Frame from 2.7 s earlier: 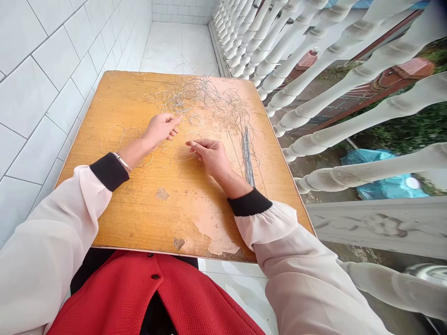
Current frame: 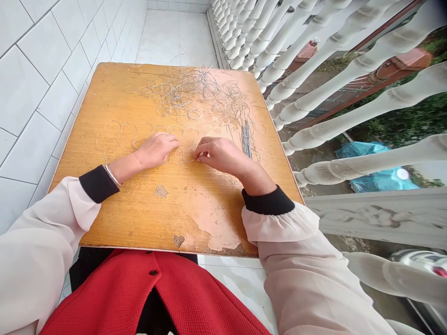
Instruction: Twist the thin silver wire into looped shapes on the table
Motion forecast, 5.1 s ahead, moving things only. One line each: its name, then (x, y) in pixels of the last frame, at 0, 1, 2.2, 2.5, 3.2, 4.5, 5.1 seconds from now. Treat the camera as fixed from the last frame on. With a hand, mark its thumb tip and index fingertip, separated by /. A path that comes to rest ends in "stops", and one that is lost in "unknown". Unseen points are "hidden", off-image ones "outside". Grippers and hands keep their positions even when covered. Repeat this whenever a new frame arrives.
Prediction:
thin silver wire: (187, 152) (196, 155) (201, 149) (201, 150) (199, 151) (191, 153) (190, 155)
left hand: (170, 149)/(180, 151) (188, 160)/(192, 163) (198, 156)/(196, 167) (195, 160)/(195, 169) (192, 164)/(191, 169) (176, 153)/(179, 155) (176, 153)/(179, 156)
right hand: (201, 157)/(194, 162) (201, 156)/(197, 159) (191, 138)/(198, 145) (191, 141)/(198, 147) (189, 143)/(197, 150) (200, 150)/(198, 153) (198, 148)/(195, 149)

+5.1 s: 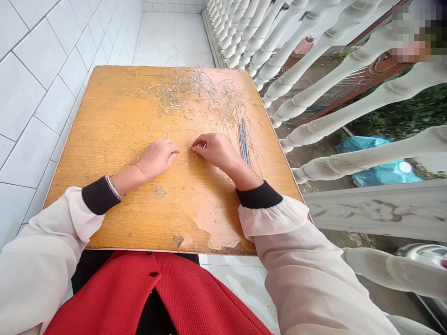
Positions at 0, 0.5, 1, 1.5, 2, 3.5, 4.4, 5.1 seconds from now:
thin silver wire: hidden hidden hidden (199, 88) (192, 89) (143, 170) (138, 166) (148, 172)
left hand: (173, 154)/(177, 156) (146, 117)/(153, 117) (144, 134)/(150, 134) (149, 141)/(154, 143) (151, 123)/(153, 123) (134, 148)/(132, 159) (118, 134)/(119, 147) (146, 160)/(146, 166)
right hand: (195, 148)/(192, 149) (201, 111)/(200, 113) unknown

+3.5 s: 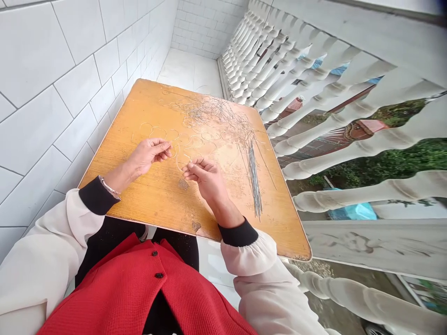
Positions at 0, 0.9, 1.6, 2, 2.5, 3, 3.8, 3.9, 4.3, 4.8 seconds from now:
thin silver wire: (177, 162) (172, 159) (178, 166) (180, 173) (182, 168) (184, 164) (181, 164) (178, 166) (184, 164) (174, 164)
left hand: (174, 143)/(169, 152) (161, 129)/(161, 139) (178, 156)/(177, 161) (176, 158)/(181, 161) (180, 161)/(178, 163) (181, 159)/(179, 163) (180, 161)/(179, 163) (178, 158)/(177, 160) (178, 154)/(176, 156) (166, 143)/(166, 147)
right hand: (187, 163)/(191, 165) (181, 168)/(188, 169) (179, 165)/(179, 165) (184, 161)/(182, 161) (188, 157)/(187, 160) (189, 156)/(189, 161) (181, 163)/(181, 168) (176, 167)/(179, 173) (192, 160)/(193, 166) (182, 171)/(186, 176)

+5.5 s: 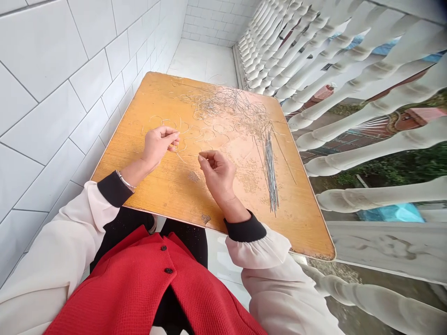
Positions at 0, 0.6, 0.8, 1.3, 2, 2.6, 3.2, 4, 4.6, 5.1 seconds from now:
thin silver wire: (185, 162) (184, 157) (185, 157) stops
left hand: (178, 134)/(178, 137) (187, 149)/(186, 152) (185, 150)/(185, 154) (186, 149)/(186, 150) (188, 156)/(184, 161) (185, 152)/(183, 157) (183, 160)/(182, 164) (179, 157)/(176, 166) (184, 150)/(180, 161) (186, 149)/(181, 158)
right hand: (197, 158)/(195, 159) (181, 161)/(179, 166) (188, 160)/(184, 166) (196, 155)/(193, 161) (193, 158)/(190, 164) (194, 155)/(192, 160) (192, 157)/(191, 161) (196, 159)/(193, 164) (193, 153)/(194, 158) (186, 154)/(186, 160)

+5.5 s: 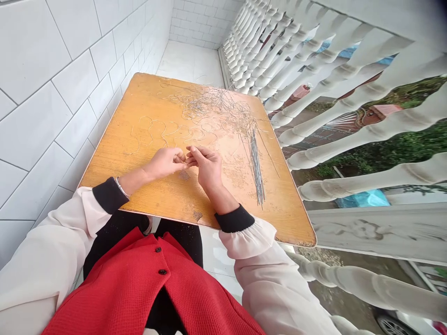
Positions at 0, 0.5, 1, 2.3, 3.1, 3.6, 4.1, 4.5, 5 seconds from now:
thin silver wire: (186, 156) (188, 155) (191, 157) (191, 166) (190, 166) (180, 159) (177, 157) stops
left hand: (187, 167)/(183, 163) (182, 162)/(184, 161) (179, 165)/(186, 165) (182, 173)/(184, 178) (183, 170)/(182, 176) (179, 143)/(180, 149) (178, 141)/(176, 147) (178, 139)/(179, 146) (168, 144)/(170, 147)
right hand: (190, 145)/(186, 151) (191, 144)/(189, 148) (205, 135)/(195, 148) (191, 146)/(193, 160) (190, 149)/(193, 164) (180, 158)/(179, 166) (179, 158)/(179, 164) (179, 157)/(182, 163) (181, 158)/(184, 162)

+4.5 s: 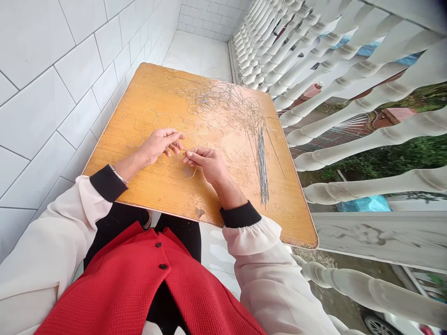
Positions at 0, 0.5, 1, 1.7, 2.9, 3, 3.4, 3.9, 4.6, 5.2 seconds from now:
thin silver wire: (182, 152) (180, 150) (180, 149) (196, 139) (196, 139) (195, 139) (194, 142) (193, 142) (193, 142) (198, 144)
left hand: (184, 133)/(184, 141) (172, 138)/(174, 141) (176, 138)/(175, 140) (185, 136)/(186, 139) (185, 136)/(191, 136) (184, 138)/(191, 138) (185, 144)/(191, 145) (184, 145)/(191, 146) (184, 144)/(192, 143) (191, 147)/(192, 141)
right hand: (184, 152)/(186, 159) (185, 153)/(188, 158) (186, 150)/(185, 155) (203, 138)/(198, 143) (203, 138)/(199, 142) (200, 140)/(197, 142) (200, 145)/(190, 144) (198, 145)/(191, 142) (200, 143)/(193, 143) (206, 138)/(202, 137)

